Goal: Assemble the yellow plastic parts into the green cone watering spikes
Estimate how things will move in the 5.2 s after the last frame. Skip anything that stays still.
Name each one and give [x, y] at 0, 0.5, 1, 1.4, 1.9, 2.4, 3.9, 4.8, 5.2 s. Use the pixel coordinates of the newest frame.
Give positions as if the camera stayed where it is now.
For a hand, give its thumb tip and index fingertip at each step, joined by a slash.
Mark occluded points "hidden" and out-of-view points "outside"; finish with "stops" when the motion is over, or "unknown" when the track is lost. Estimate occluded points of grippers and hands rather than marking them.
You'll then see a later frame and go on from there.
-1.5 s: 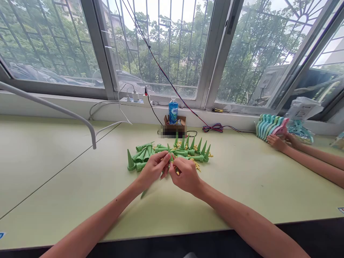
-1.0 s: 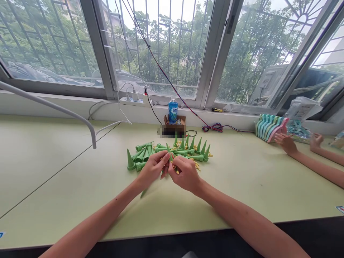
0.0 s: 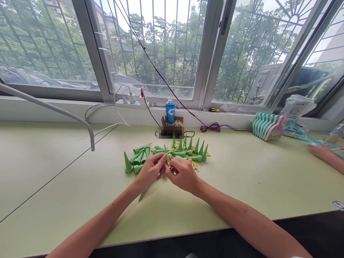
green cone watering spike: [167, 161] [162, 153] [161, 153] [162, 153] [163, 153] [162, 153] [161, 149] [158, 144] [163, 135]
left hand: [170, 156]/[168, 165] [167, 152]/[165, 159] [169, 154]/[163, 162] [168, 154]/[166, 160] [169, 154]/[164, 161] [168, 154]/[164, 162] [167, 152]/[163, 160] [162, 147]/[156, 154] [167, 135]/[163, 139]
right hand: [167, 165]/[172, 173] [167, 163]/[171, 169] [166, 163]/[169, 167] [166, 159]/[168, 162] [166, 158]/[167, 169] [166, 158]/[167, 169] [166, 160]/[166, 170] [169, 161]/[166, 164] [161, 175]/[161, 182]

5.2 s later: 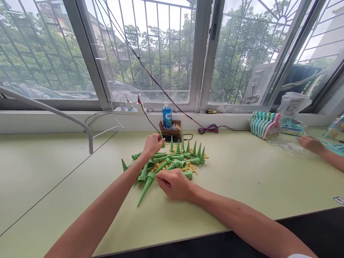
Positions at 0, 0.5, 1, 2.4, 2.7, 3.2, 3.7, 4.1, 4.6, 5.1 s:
green cone watering spike: [162, 140] [162, 140] [157, 142] [156, 148] [159, 155] hidden hidden hidden hidden hidden
left hand: [166, 139]/[162, 144] [165, 139]/[161, 143] [161, 142]/[158, 148] [160, 148]/[157, 146] [163, 155]/[162, 150] [164, 151]/[165, 153] [172, 158]/[175, 158] [171, 157]/[174, 160] [171, 157]/[172, 160] [168, 153]/[169, 159]
right hand: [161, 180]/[161, 187] [162, 173]/[165, 181] [167, 162]/[167, 163] [166, 163]/[166, 162] [173, 158]/[169, 158] [174, 156]/[170, 156] [176, 155]/[173, 155] [174, 157]/[172, 156] [174, 157]/[171, 157] [176, 154]/[174, 155]

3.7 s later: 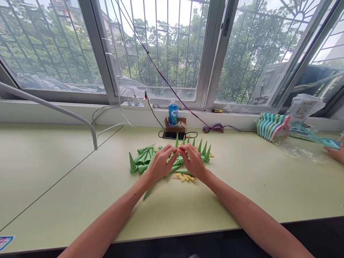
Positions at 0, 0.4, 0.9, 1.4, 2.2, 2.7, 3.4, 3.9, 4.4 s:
left hand: [177, 154]/[180, 154] [176, 153]/[178, 156] [175, 153]/[176, 156] [173, 149]/[174, 155] [168, 156]/[166, 155] [165, 157]/[167, 154] [167, 148]/[166, 139] [169, 148]/[167, 140] [170, 148]/[169, 141]

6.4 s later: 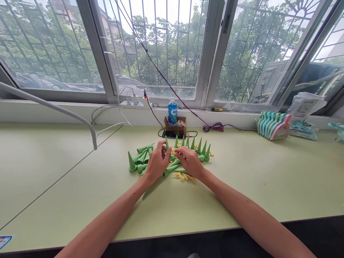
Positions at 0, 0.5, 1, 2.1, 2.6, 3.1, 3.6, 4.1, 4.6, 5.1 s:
right hand: [176, 154]/[173, 154] [176, 154]/[175, 156] [177, 152]/[180, 161] [175, 154]/[178, 159] [175, 155]/[177, 160] [176, 156]/[174, 156] [177, 154]/[179, 160] [176, 155]/[176, 157] [176, 156]/[175, 158] [175, 155]/[178, 161]

